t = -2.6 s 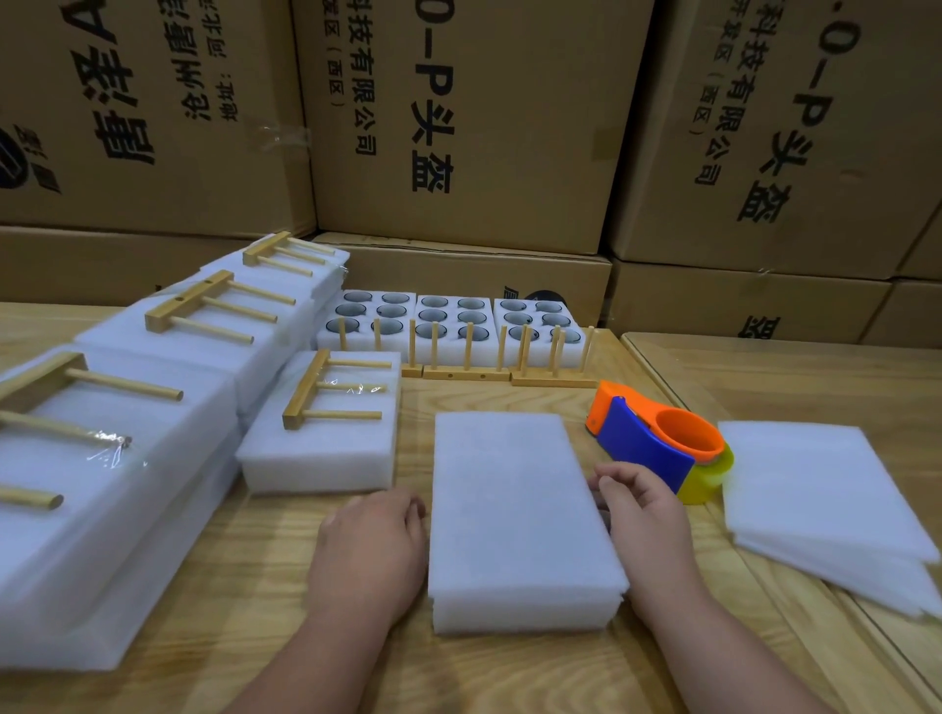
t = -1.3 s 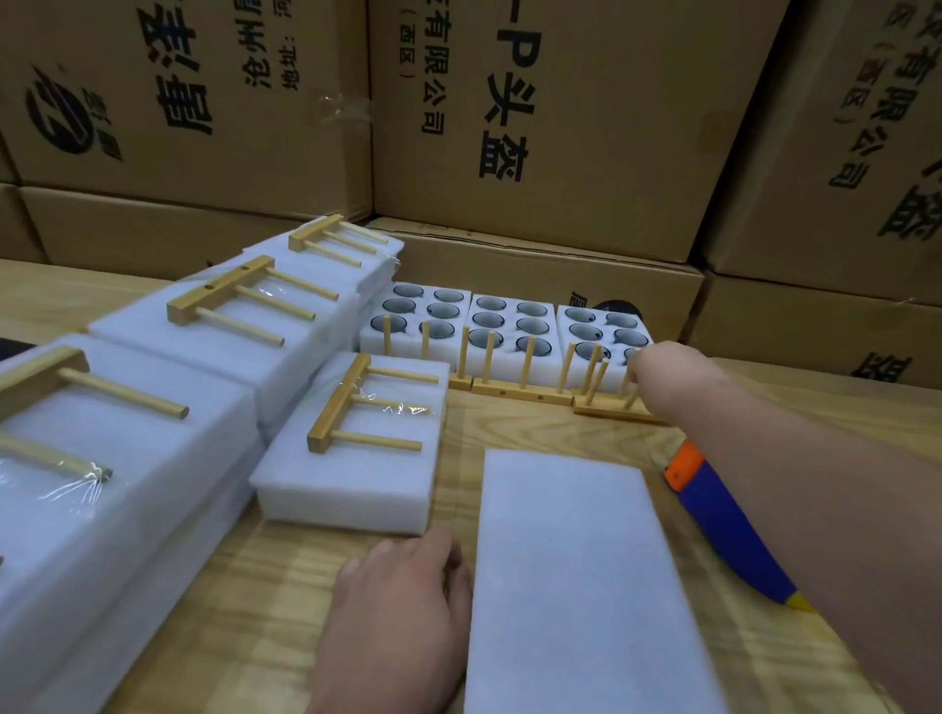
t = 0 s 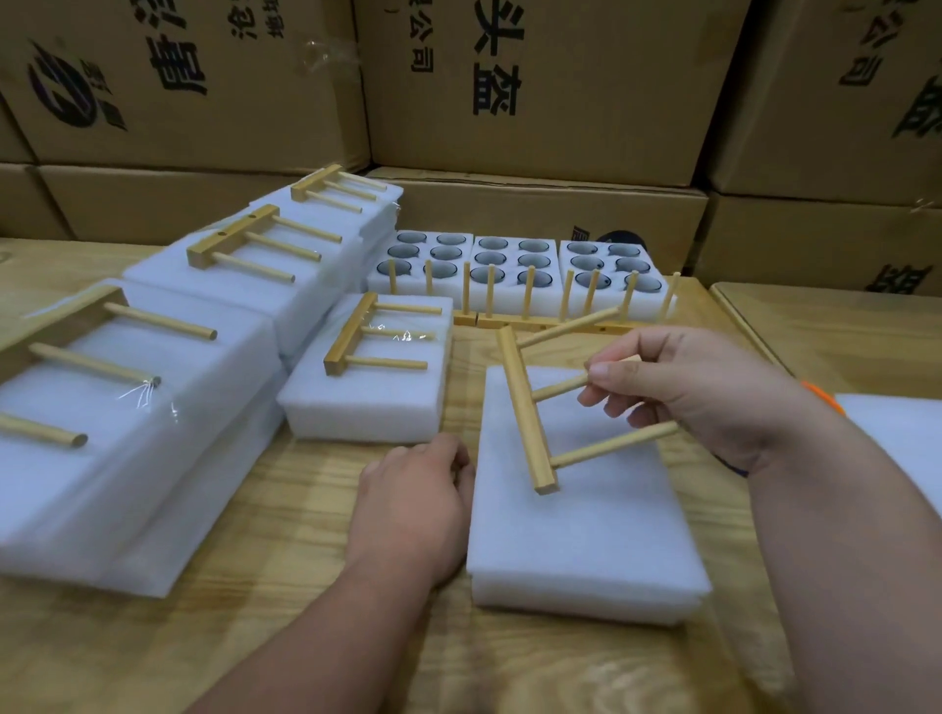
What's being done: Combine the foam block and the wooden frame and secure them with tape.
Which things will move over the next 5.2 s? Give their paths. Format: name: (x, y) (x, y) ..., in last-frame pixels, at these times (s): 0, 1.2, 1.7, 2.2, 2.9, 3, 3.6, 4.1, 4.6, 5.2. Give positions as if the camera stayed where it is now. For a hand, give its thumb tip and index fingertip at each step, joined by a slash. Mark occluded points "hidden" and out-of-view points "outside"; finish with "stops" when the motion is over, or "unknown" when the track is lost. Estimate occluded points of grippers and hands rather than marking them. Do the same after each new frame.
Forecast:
wooden three-peg frame: (556, 395) (562, 440) (562, 440) (554, 443) (578, 440) stops
blue and orange tape dispenser: (817, 400) (817, 400) (817, 400) (817, 400) (817, 400) (817, 400) (759, 362) (650, 254) (645, 270) (608, 291)
left hand: (468, 459)/(468, 454) (472, 460)/(469, 453) (468, 433)/(482, 433) (521, 449)/(507, 372) (526, 446)/(541, 380) (524, 443)/(539, 378) (516, 429)/(530, 367) (688, 374)/(609, 219) (658, 405)/(587, 235) (527, 286)/(545, 250)
right hand: (583, 374)/(584, 376) (618, 369)/(615, 387) (612, 356)/(622, 364) (556, 437)/(553, 436) (597, 398)/(595, 403) (680, 339)/(684, 346) (749, 365)/(766, 379) (707, 256)/(628, 247) (676, 288)/(615, 289) (598, 378)/(590, 330)

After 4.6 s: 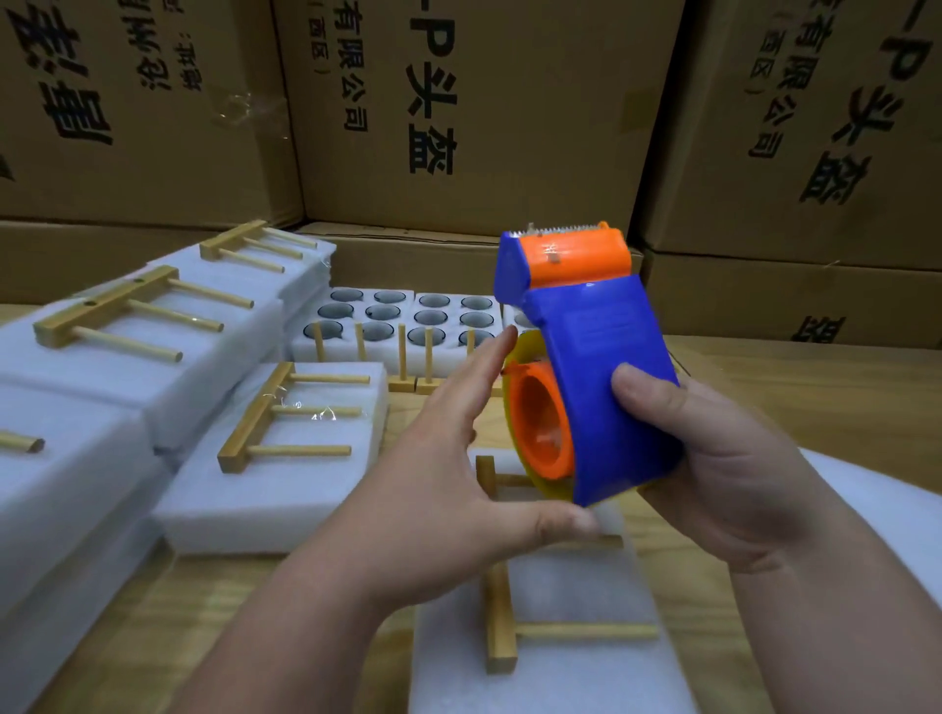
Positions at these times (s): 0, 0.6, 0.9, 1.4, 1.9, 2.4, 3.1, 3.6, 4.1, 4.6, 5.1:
blue and orange tape dispenser: (581, 375) (545, 382) (547, 381) (544, 397) (541, 395) (561, 377) (630, 397) (627, 404) (479, 385) (458, 364) (474, 380)
left hand: (611, 530)/(517, 312) (444, 381)/(468, 333) (468, 403)/(488, 366) (484, 418)/(493, 429) (468, 402)/(475, 406) (488, 381)/(491, 389) (279, 381)/(292, 388) (314, 491)/(330, 519) (366, 519)/(374, 574) (391, 543)/(388, 603) (409, 556)/(384, 533)
right hand: (621, 382)/(554, 371) (542, 469)/(530, 414) (555, 463)/(542, 409) (549, 470)/(541, 425) (547, 478)/(548, 443) (576, 456)/(559, 415) (673, 403)/(696, 308) (653, 316)/(671, 287) (408, 211)/(491, 243) (372, 253)/(446, 268) (390, 280)/(459, 292)

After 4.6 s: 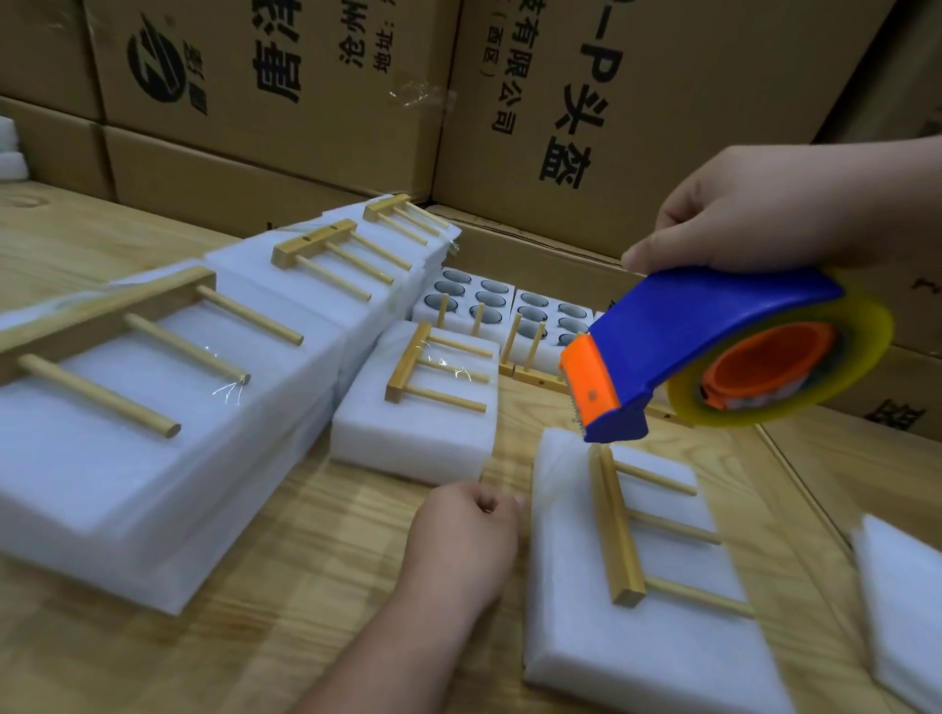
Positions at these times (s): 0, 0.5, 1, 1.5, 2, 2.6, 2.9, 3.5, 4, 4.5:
blue and orange tape dispenser: (729, 350) (718, 366) (759, 416) (753, 478) (765, 486) (853, 539) (845, 553) (881, 589) (905, 582) (849, 586)
left hand: (516, 490)/(515, 535) (525, 505)/(502, 483) (631, 531)/(578, 424) (674, 569)/(596, 442) (737, 572)/(638, 418) (727, 564)/(615, 417) (811, 649)/(706, 465) (800, 649)/(704, 477) stops
right hand: (607, 254)/(656, 278) (606, 277)/(652, 299) (670, 322)/(708, 356) (795, 476)/(734, 410) (833, 532)/(738, 416) (935, 609)/(860, 504) (930, 618)/(835, 499) outside/(856, 541) outside/(897, 544) (892, 608)/(772, 517)

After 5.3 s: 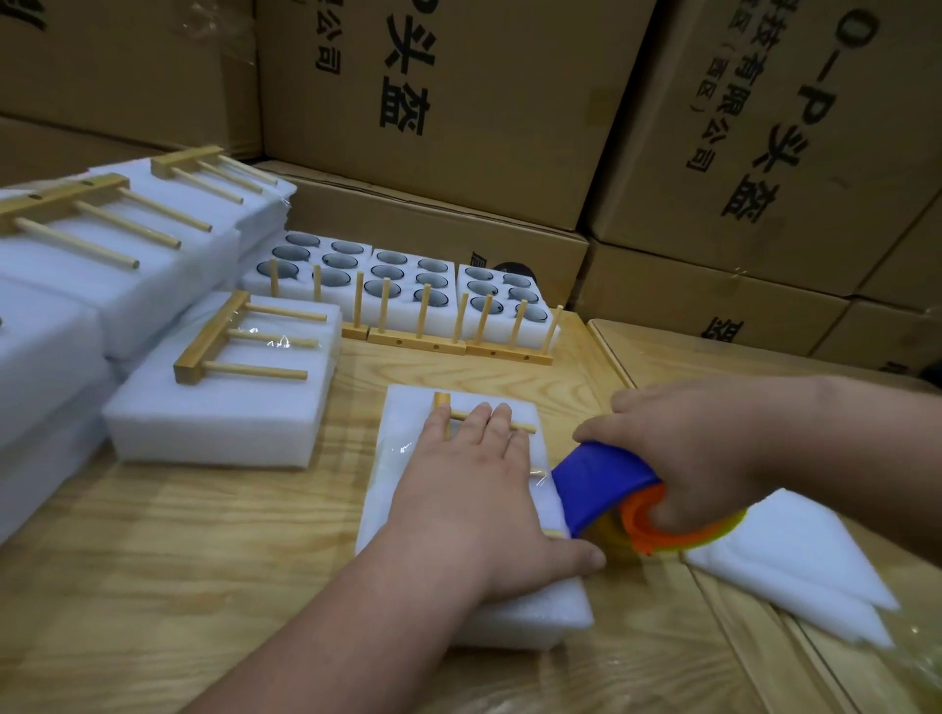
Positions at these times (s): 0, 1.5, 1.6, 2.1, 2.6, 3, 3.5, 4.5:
white foam block with flat cover: (471, 515) (471, 515) (471, 515) (472, 516) (466, 509) (473, 507) (398, 354) (263, 306)
wooden three-peg frame: (483, 464) (483, 464) (483, 464) (462, 460) (459, 456) (467, 450) (400, 285) (273, 255)
blue and orange tape dispenser: (640, 493) (636, 449) stops
left hand: (601, 548)/(530, 411) (525, 439)/(518, 352) (481, 416)/(456, 344) (418, 440)/(434, 408) (409, 416)/(405, 420) (422, 432)/(422, 462) (299, 334)/(315, 341) (177, 254)/(162, 202)
right hand: (637, 531)/(576, 445) (575, 455)/(555, 432) (564, 449)/(540, 426) (519, 450)/(519, 426) (563, 417)/(534, 395) (541, 433)/(517, 421) (569, 429)/(524, 425) (540, 431)/(505, 425)

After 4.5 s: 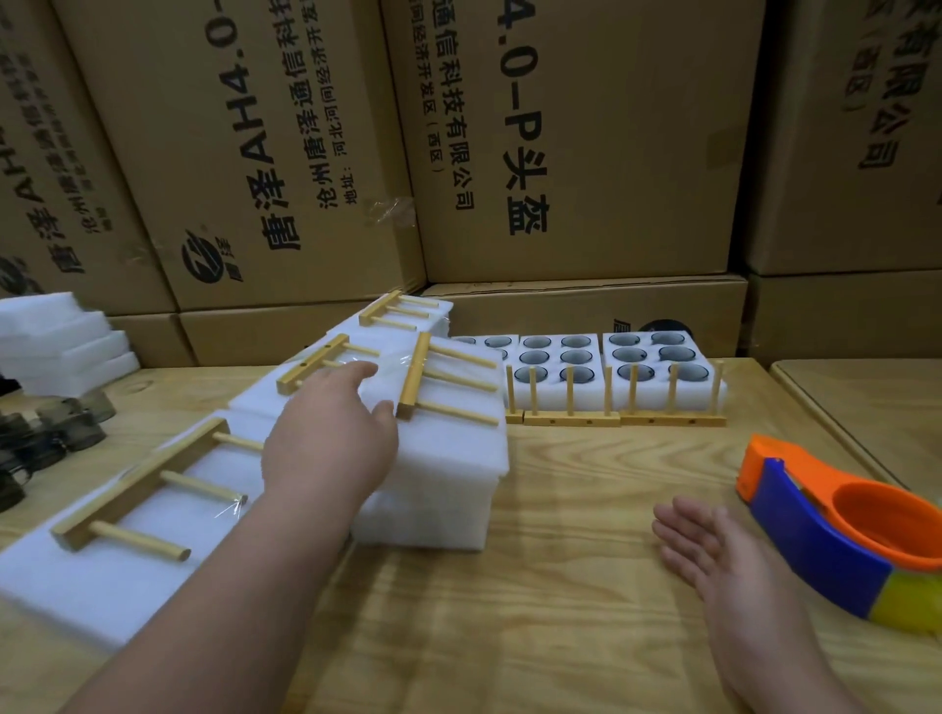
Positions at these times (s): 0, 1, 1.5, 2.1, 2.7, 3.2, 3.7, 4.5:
white foam block with flat cover: (434, 420) (413, 423) stops
wooden three-peg frame: (437, 377) (417, 380) stops
blue and orange tape dispenser: (842, 530) (842, 530) (842, 530) (842, 530) (842, 530) (879, 497) stops
foam tray with six glass cups: (658, 367) (658, 367) (658, 367) (658, 367) (650, 365) (672, 388) (670, 428) (651, 468)
wooden three-peg frame: (673, 408) (673, 408) (673, 408) (673, 408) (665, 419) (679, 452) (672, 516) (626, 591)
left hand: (378, 394)/(367, 359) (567, 613)/(589, 547) (612, 579)/(600, 505) (596, 549)/(578, 482) (598, 550)/(582, 481) (594, 550)/(578, 486) (613, 569)/(569, 481) (581, 612)/(565, 583)
right hand: (713, 510)/(671, 503) (685, 519)/(658, 514) (609, 530)/(604, 497) (665, 415)/(724, 370) (656, 400)/(679, 374) (667, 434)/(703, 403) (660, 490)/(703, 452) (625, 575)/(657, 485)

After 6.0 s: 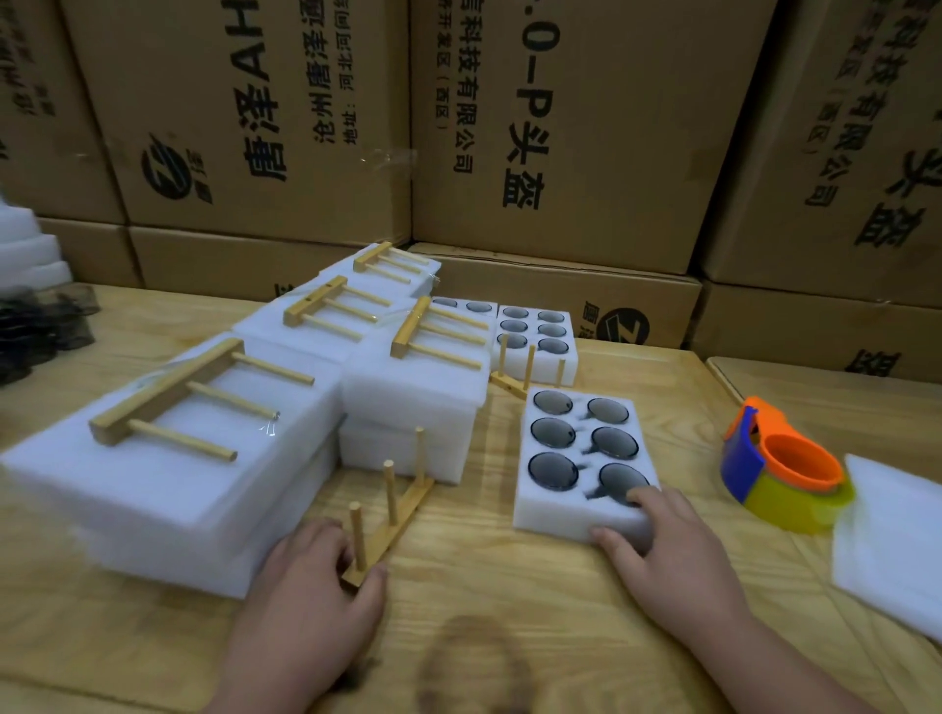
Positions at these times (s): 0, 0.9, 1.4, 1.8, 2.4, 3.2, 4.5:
foam tray with six glass cups: (584, 459) (612, 546) hidden hidden hidden (600, 574) (600, 574)
thin white foam sheet: (895, 537) (895, 537) (895, 537) (895, 537) (895, 537) (895, 537) (927, 559)
left hand: (389, 564)/(349, 575) (497, 643)/(486, 624) unknown
right hand: (596, 532)/(620, 507) (646, 686)/(663, 604) unknown

